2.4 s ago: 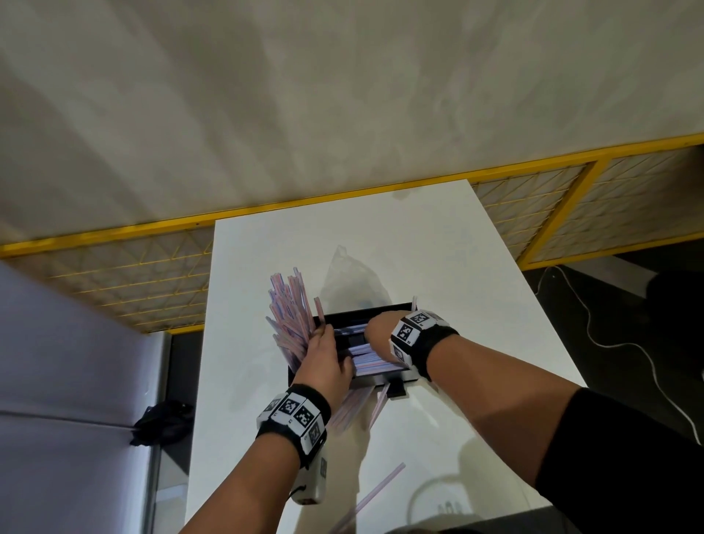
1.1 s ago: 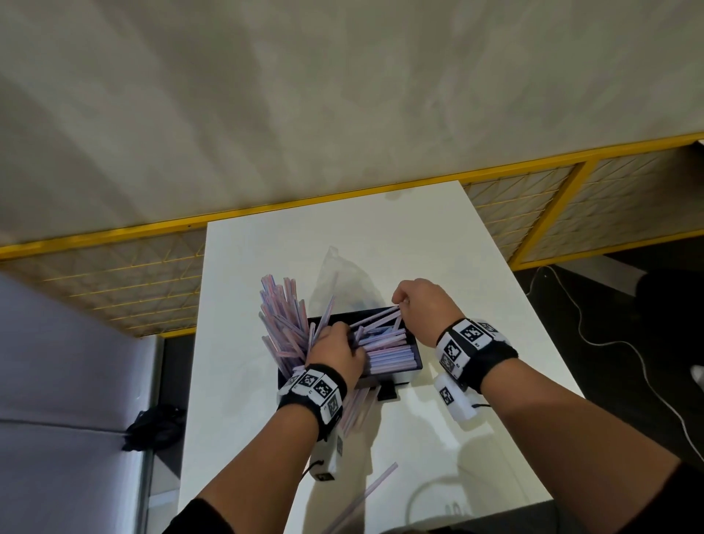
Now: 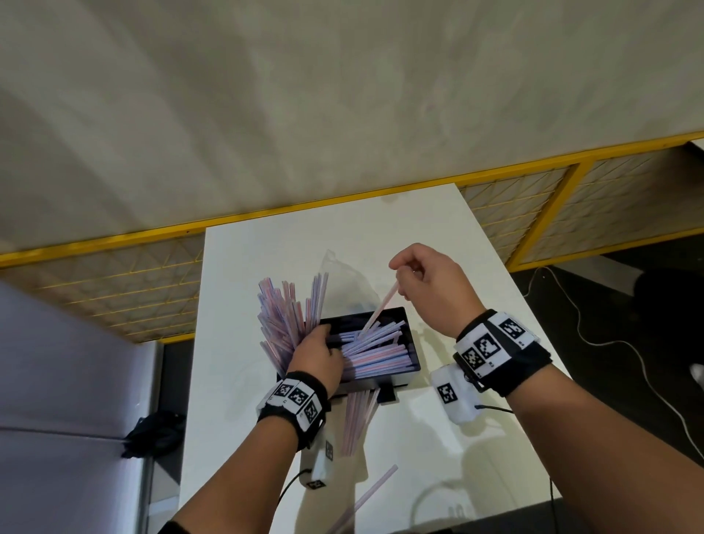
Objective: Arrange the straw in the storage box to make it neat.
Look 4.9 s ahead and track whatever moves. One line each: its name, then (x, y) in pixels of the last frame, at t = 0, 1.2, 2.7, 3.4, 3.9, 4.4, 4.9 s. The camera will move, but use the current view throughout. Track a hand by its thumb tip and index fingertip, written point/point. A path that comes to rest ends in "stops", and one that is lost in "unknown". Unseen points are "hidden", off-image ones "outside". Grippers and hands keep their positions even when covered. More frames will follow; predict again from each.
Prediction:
large bundle of pink and blue straws: (319, 334) (322, 335) (320, 348) stops
single pink straw: (365, 497) (365, 497) (386, 411) hidden hidden hidden hidden
small bunch of striped straws: (357, 418) (357, 418) (357, 418) (359, 428) (363, 429) (369, 439) (396, 453)
left hand: (331, 348)/(328, 323) (354, 358)/(356, 343) (317, 383)/(328, 380) stops
right hand: (406, 268)/(393, 268) (419, 398)/(417, 405) (370, 424)/(377, 429) (356, 418)/(358, 432) (361, 399)/(353, 415) (364, 419)/(359, 426) (396, 456)/(396, 465)

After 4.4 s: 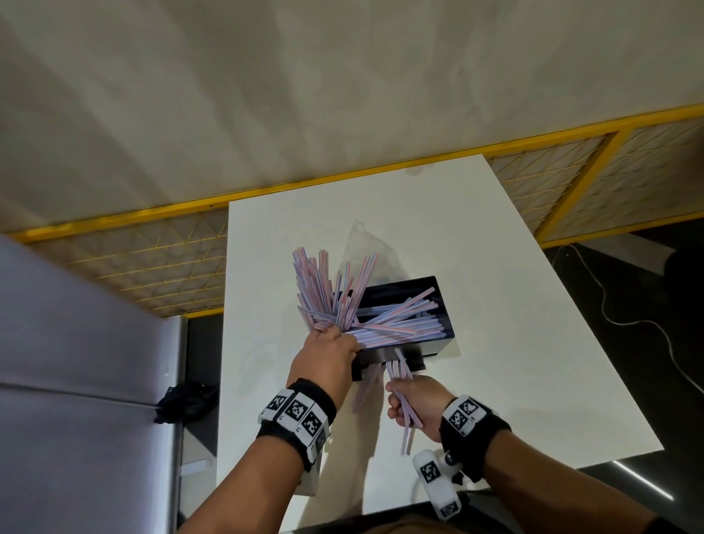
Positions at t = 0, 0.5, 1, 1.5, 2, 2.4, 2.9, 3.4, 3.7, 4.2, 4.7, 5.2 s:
large bundle of pink and blue straws: (350, 315) (351, 316) (356, 314) (353, 310) (338, 302) (346, 307) (350, 308) (351, 317) (349, 320) (346, 311) (352, 311) (352, 319)
small bunch of striped straws: (405, 402) (433, 414) (456, 400) (398, 341) (365, 322) hidden hidden hidden hidden hidden hidden hidden
left hand: (348, 345)/(359, 347) (347, 346)/(360, 345) (382, 365)/(401, 352) (348, 308)/(359, 288) (356, 330)/(364, 318) (364, 332)/(360, 317) (374, 337)/(368, 324) (330, 332)/(341, 322) (304, 358)/(314, 344) (359, 343)/(361, 328) (373, 342)/(356, 329) (380, 348)/(369, 350)
right hand: (394, 386)/(390, 392) (428, 421)/(427, 430) (473, 419)/(499, 427) (442, 345)/(443, 341) (366, 323)/(365, 313) (374, 332)/(395, 327) (387, 334)/(390, 320) (399, 331)/(395, 334) (387, 330)/(375, 311) (365, 342)/(381, 339) (379, 362)/(386, 327) (390, 367)/(393, 346)

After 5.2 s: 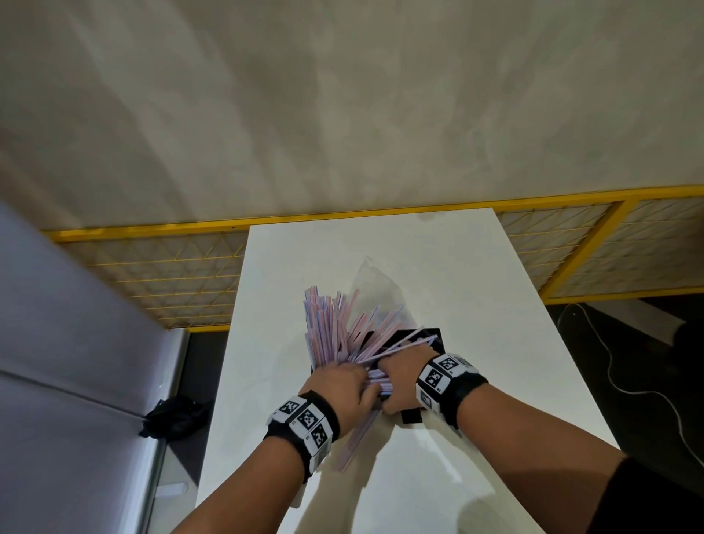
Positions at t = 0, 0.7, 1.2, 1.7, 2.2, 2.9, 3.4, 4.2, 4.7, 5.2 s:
large bundle of pink and blue straws: (352, 350) (349, 356) (353, 362) (355, 359) (354, 357) (353, 357) (346, 365) (327, 369) stops
small bunch of striped straws: hidden hidden hidden hidden hidden hidden hidden (324, 425) (324, 433) (304, 460)
left hand: (376, 382)/(366, 383) (368, 375)/(351, 336) (361, 370)/(353, 333) (361, 377)/(367, 370) (361, 388)/(364, 379) (368, 397)/(365, 399) (346, 390)/(355, 381) (319, 435)/(317, 433) (323, 441)/(324, 450) (287, 491)/(288, 508)
right hand: (384, 403)/(389, 382) (386, 406)/(387, 376) (387, 406)/(388, 374) (377, 404)/(370, 366) (379, 396)/(382, 381) (372, 401)/(371, 375) (382, 405)/(384, 380) (386, 456)/(378, 450) (370, 412)/(371, 388) (372, 402)/(380, 407)

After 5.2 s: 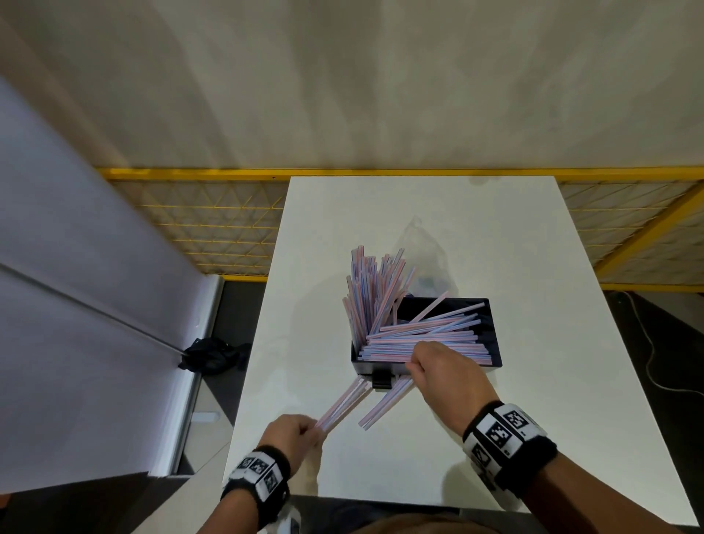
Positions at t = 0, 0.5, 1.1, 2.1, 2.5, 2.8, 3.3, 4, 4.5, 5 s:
large bundle of pink and blue straws: (394, 328) (394, 328) (394, 328) (401, 313) (397, 323) stops
black storage box: (426, 338) (467, 337) (467, 337) (467, 337) (467, 337) (454, 335) (442, 338) (435, 337) (436, 337) (428, 335)
small bunch of striped straws: (341, 407) (378, 395) (415, 321) (407, 333) hidden hidden hidden hidden hidden hidden
few striped straws: (385, 404) (385, 404) (385, 404) (385, 404) (385, 404) (385, 404) (401, 389) (384, 424) (371, 429) (440, 366)
left hand: (318, 433)/(318, 448) (350, 424)/(352, 429) (435, 345)/(436, 323) (395, 350)/(400, 332) (370, 351)/(378, 348) (349, 374)/(353, 379) (389, 403)/(382, 404) (362, 455)/(363, 465) (344, 462)/(337, 460) (426, 416)/(417, 423)
right hand: (411, 362)/(418, 368) (399, 394)/(407, 380) (433, 311)/(437, 318) (416, 342)/(425, 348) (423, 338)/(423, 335) (444, 366)/(447, 369) (448, 368)/(450, 375) (448, 361)/(446, 367) (453, 374)/(459, 385) (454, 352)/(415, 353)

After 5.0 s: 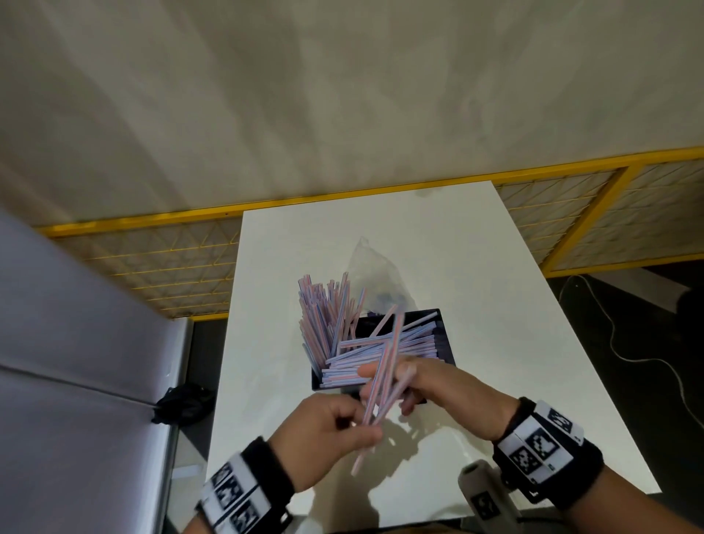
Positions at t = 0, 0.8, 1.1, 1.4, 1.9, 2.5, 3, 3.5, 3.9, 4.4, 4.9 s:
black storage box: (383, 355) (383, 355) (383, 355) (383, 355) (383, 355) (369, 353) (372, 354) (372, 360) stops
few striped straws: (382, 385) (365, 357) hidden hidden hidden hidden hidden hidden hidden hidden hidden
left hand: (381, 436)/(372, 445) (350, 374)/(341, 381) (359, 373)/(370, 359) (365, 369)/(358, 347) (364, 367)/(358, 346) (381, 374)/(361, 350) (375, 380)/(360, 365) (373, 383)/(351, 360) (373, 385)/(364, 355) (370, 388)/(354, 383) (370, 384)/(361, 376)
right hand: (392, 370)/(360, 376) (361, 369)/(379, 361) (361, 372)/(365, 372) (372, 374)/(383, 367) (374, 389)/(365, 361) (389, 377)/(391, 355) (380, 395)/(382, 380) (376, 396)/(377, 380) (382, 409)/(383, 390) (388, 388)/(392, 366) (378, 400)/(369, 360)

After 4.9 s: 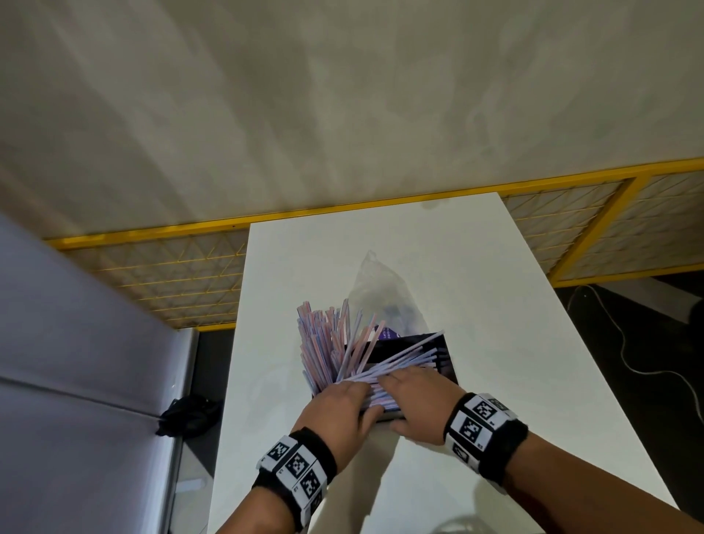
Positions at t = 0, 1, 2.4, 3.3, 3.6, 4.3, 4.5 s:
large bundle of pink and blue straws: (352, 366) (352, 366) (355, 364) (355, 371) (355, 371) (361, 373) (364, 375)
black storage box: (385, 379) (385, 380) (387, 383) (386, 391) (387, 392) stops
left hand: (380, 403)/(371, 394) (382, 402)/(374, 389) (385, 400)/(375, 386) (386, 410)/(362, 404) (383, 413)/(366, 408) (395, 415)/(360, 397) (390, 412)/(363, 402)
right hand: (388, 419)/(378, 377) (392, 431)/(384, 400) (393, 431)/(404, 410) (387, 440)/(400, 413) (390, 439)/(402, 414) (407, 413)/(403, 395) (420, 403)/(421, 398)

